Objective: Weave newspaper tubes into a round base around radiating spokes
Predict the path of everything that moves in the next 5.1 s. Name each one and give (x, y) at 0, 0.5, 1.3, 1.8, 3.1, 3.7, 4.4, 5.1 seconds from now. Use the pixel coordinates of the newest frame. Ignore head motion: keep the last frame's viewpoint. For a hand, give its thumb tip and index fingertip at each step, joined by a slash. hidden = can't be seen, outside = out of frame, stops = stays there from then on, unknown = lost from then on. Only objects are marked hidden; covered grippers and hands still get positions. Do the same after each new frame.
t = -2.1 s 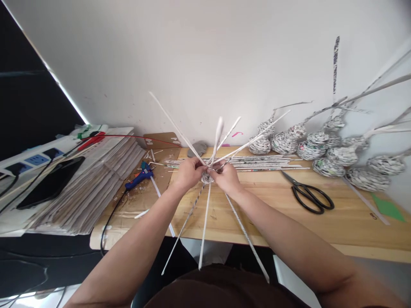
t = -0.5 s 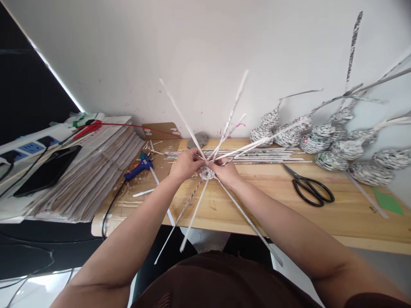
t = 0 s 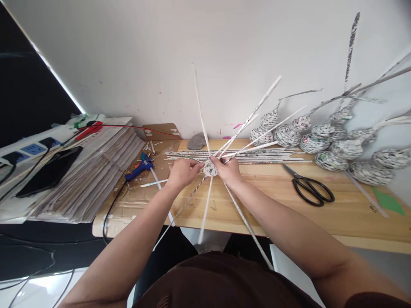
left hand: (204, 164)/(199, 169) (209, 165)/(206, 160) (212, 163)/(206, 158) (211, 175)/(208, 163) (212, 163)/(206, 159) (209, 165)/(205, 160) (211, 160)/(205, 160) (206, 161)/(203, 159)

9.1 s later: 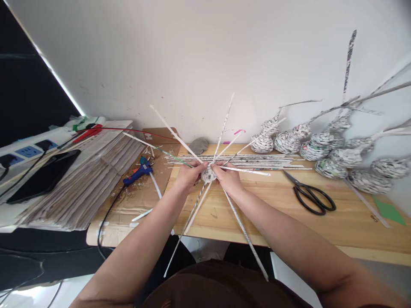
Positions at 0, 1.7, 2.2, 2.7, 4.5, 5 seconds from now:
woven newspaper base with radiating spokes: (208, 174) (211, 172) (213, 170) (213, 170) (212, 170) (204, 161)
right hand: (210, 164)/(212, 168) (214, 162)/(215, 165) (213, 162)/(215, 165) (213, 161)/(216, 163) (215, 156)/(217, 159) (214, 159)/(212, 158)

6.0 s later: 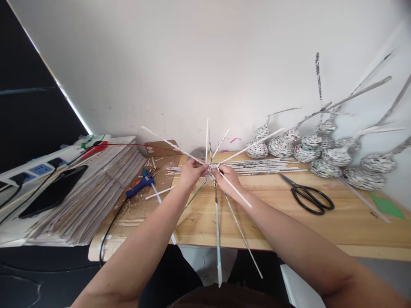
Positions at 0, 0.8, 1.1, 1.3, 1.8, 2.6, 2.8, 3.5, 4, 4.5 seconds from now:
right hand: (212, 169)/(213, 175) (212, 168)/(215, 177) (213, 165)/(214, 172) (214, 164)/(215, 173) (215, 162)/(217, 174) (213, 168)/(213, 173) (213, 169)/(212, 172) (212, 170)/(211, 173) (215, 165)/(217, 168) (213, 165)/(214, 165)

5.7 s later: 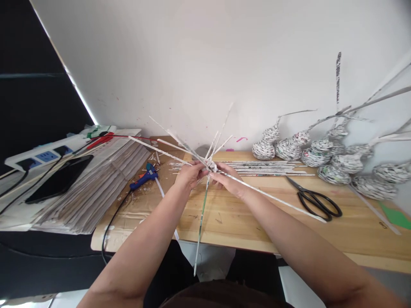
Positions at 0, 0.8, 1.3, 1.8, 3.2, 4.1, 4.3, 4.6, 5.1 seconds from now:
woven newspaper base with radiating spokes: (210, 167) (213, 165) (225, 170) (226, 169) (213, 169) (216, 173) stops
left hand: (209, 163)/(205, 162) (212, 159)/(206, 160) (228, 165)/(221, 167) (221, 169)/(215, 181) (214, 162)/(208, 163) (219, 165)/(211, 164) (219, 165)/(212, 165) (219, 168)/(212, 165) (218, 171)/(214, 166)
right hand: (211, 173)/(208, 166) (211, 169)/(210, 166) (224, 160)/(221, 162) (227, 158)/(225, 161) (213, 170)/(212, 165) (217, 166)/(215, 168) stops

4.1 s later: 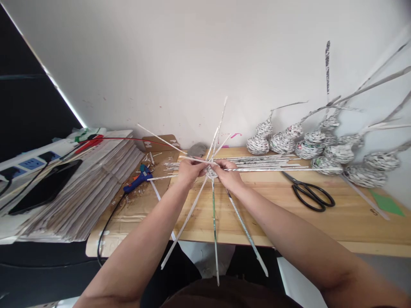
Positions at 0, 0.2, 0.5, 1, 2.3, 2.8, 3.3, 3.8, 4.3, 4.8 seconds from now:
left hand: (213, 163)/(205, 162) (213, 162)/(206, 162) (213, 166)/(206, 163) (212, 168)/(209, 164) (212, 168)/(208, 166) (213, 168)/(207, 165) (216, 161)/(207, 163) (215, 165)/(207, 165) (210, 166)/(213, 164) (210, 165)/(210, 163)

